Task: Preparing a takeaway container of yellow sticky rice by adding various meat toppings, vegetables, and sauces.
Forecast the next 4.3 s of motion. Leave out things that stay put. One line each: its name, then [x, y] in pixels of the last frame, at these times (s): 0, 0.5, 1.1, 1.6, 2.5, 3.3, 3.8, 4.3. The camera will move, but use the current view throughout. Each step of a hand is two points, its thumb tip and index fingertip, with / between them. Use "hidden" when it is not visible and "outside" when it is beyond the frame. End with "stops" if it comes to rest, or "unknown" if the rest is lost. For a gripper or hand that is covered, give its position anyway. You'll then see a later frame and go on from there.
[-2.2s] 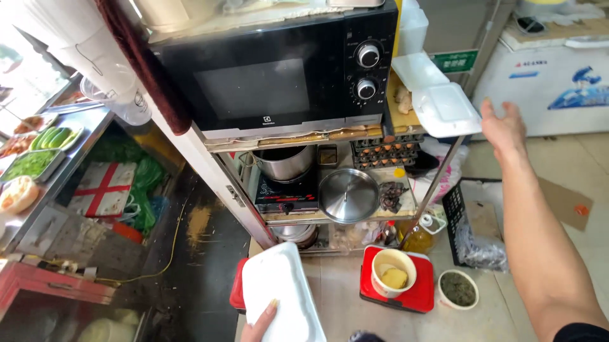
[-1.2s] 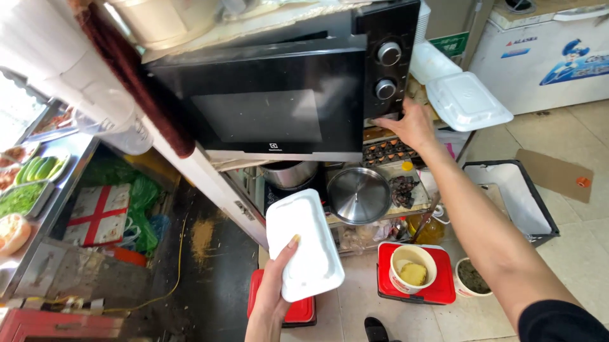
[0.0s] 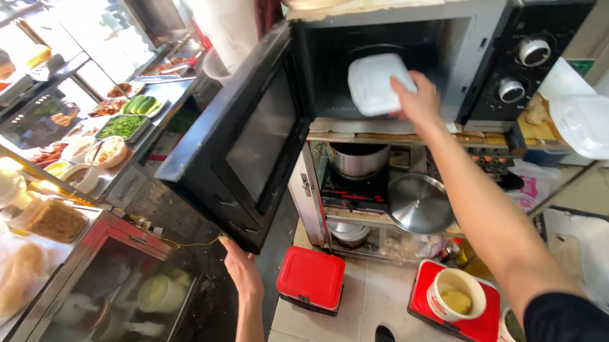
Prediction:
white foam takeaway box: [380, 84] [382, 58] hidden hidden hidden hidden hidden hidden
white foam box of yellow sticky rice: [583, 125] [583, 125] [592, 128] [606, 165] [459, 184] [344, 229] [282, 254] [219, 220]
shallow white foam tray: [563, 81] [563, 81] [563, 81] [563, 81] [563, 81] outside hidden hidden
black microwave door: [243, 143] [316, 137] [378, 69] [373, 76] [372, 74] [372, 74] [372, 74] hidden
left hand: [224, 243]/[247, 243] [336, 190]/[291, 130] [533, 26]/outside [519, 31]/outside [450, 185]/[444, 184] [334, 227]/[342, 221] [269, 252]/[283, 245] [201, 222]/[220, 219]
right hand: [392, 81]/[402, 75] [400, 75]/[410, 70] outside outside [548, 139]/[540, 128] outside [502, 101]/[519, 92] [354, 155]/[355, 146]

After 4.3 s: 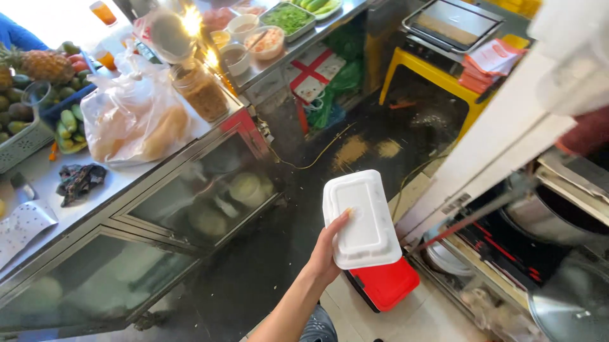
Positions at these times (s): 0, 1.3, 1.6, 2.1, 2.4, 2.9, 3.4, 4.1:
white foam box of yellow sticky rice: [361, 219] [298, 3] outside outside [252, 1] [241, 8] [236, 11] outside
metal pate spoon: hidden [254, 25] [254, 25] [255, 25] [256, 25] [251, 19] [257, 22] outside
left hand: [344, 216]/[358, 214] [293, 22]/[306, 17] outside [269, 8]/[277, 13] [258, 18]/[257, 21] [248, 26]/[246, 30] [244, 26]/[240, 34] [236, 6]/[233, 12]
right hand: [603, 255]/outside [322, 36]/[321, 30] outside outside/[287, 8] [261, 13]/[258, 12] [255, 9]/[252, 12] [261, 6]/[260, 13] outside

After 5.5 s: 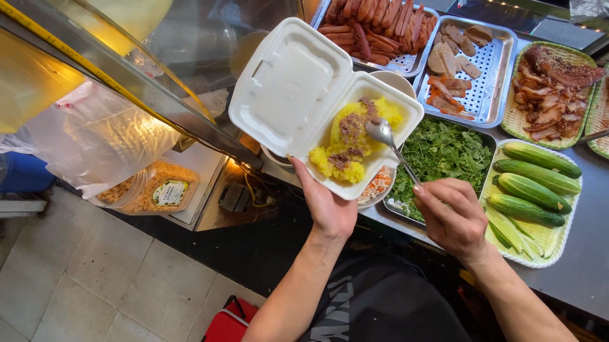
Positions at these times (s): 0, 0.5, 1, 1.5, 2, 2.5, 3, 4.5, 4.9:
white foam box of yellow sticky rice: [326, 111] [348, 123] [585, 248] outside outside stops
metal pate spoon: [396, 152] [400, 122] stops
red-handled scissors: outside outside outside outside outside outside [595, 323] outside outside
pale cucumber strips: hidden hidden hidden hidden [507, 231] [495, 230] [517, 242] outside outside
left hand: [294, 162]/[320, 133] [296, 159]/[322, 136] [517, 226]/[539, 231] [591, 241]/[587, 251] [511, 226]/[509, 219] [483, 226]/[490, 220] [515, 244]/[512, 238] outside/[581, 284] [582, 246]/[562, 240]
right hand: [419, 194]/[419, 186] [406, 129]/[412, 117] outside outside outside outside outside/[608, 325] outside outside

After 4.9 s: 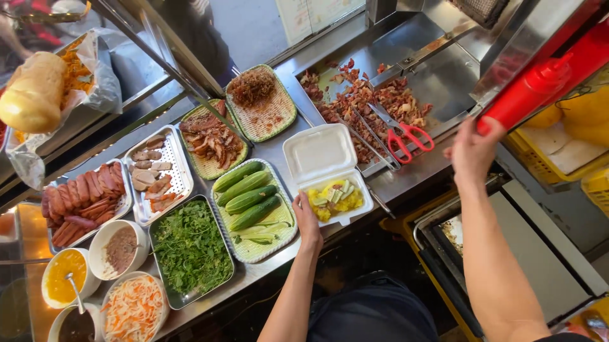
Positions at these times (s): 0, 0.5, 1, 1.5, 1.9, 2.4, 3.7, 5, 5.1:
white foam box of yellow sticky rice: [328, 176] [308, 178] [305, 175] [305, 183] [309, 186] [316, 179] stops
red squeeze bottle: [523, 95] [480, 117] [289, 240] [305, 235] [327, 233] [381, 203] [465, 127] stops
metal tongs: [371, 141] [371, 141] [371, 141] [371, 141] [371, 141] [371, 141] [365, 131] [85, 210] [88, 208]
left hand: [300, 194]/[304, 193] [284, 206]/[305, 194] [282, 211]/[301, 197] [279, 216]/[303, 200] [280, 217]/[305, 202] [288, 212]/[313, 199] [295, 203]/[308, 195] outside outside
right hand: [469, 117]/[480, 120] [518, 106]/[491, 101] [321, 239]/[328, 202] [335, 232]/[346, 209] [347, 226]/[357, 204] [395, 208]/[409, 191] [371, 158]/[381, 129] [99, 205]/[94, 200] [105, 204]/[98, 197]

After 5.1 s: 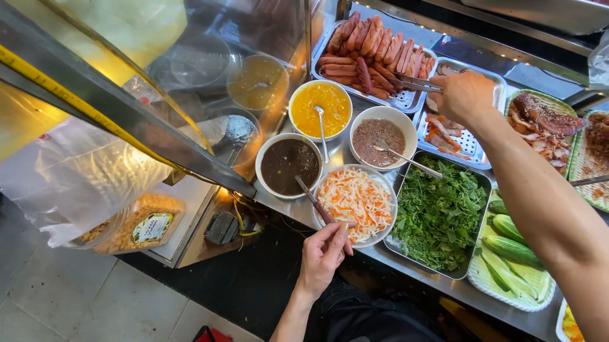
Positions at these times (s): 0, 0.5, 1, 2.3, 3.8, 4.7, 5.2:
metal tongs: [421, 84] [547, 189] outside outside stops
red sausage piece: [388, 76] [472, 153] outside outside outside outside outside
left hand: [344, 231]/[356, 227] [440, 216]/[444, 210] outside [598, 297]/[590, 289] outside/[607, 293] outside/[603, 313] outside/[608, 321]
right hand: [434, 96]/[431, 82] [571, 208]/[562, 191] outside outside outside outside outside

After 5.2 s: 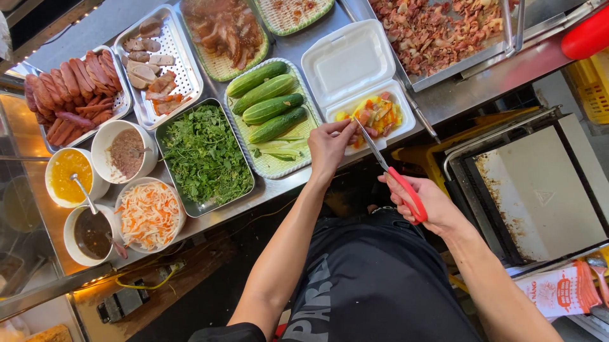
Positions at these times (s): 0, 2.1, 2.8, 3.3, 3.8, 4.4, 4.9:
white foam box of yellow sticky rice: [358, 87] [178, 207] [92, 329] [81, 299] [75, 305] [50, 282] [36, 233]
metal tongs: [513, 24] [347, 148] outside outside outside [105, 149] [98, 96]
bunch of shredded pickled carrot and radish: hidden hidden [109, 264] [127, 273] [168, 247] [193, 202] [193, 202]
left hand: [354, 123]/[352, 119] [187, 257]/[200, 222] outside/[123, 325] [98, 334]/[111, 295] [93, 339]/[109, 298] [68, 321]/[85, 278] [58, 277]/[76, 237]
right hand: [394, 179]/[379, 181] [333, 137]/[332, 107] [150, 255]/[138, 243] [122, 260]/[97, 256] [145, 273]/[119, 269] [179, 118]/[177, 97] [162, 80]/[156, 66]

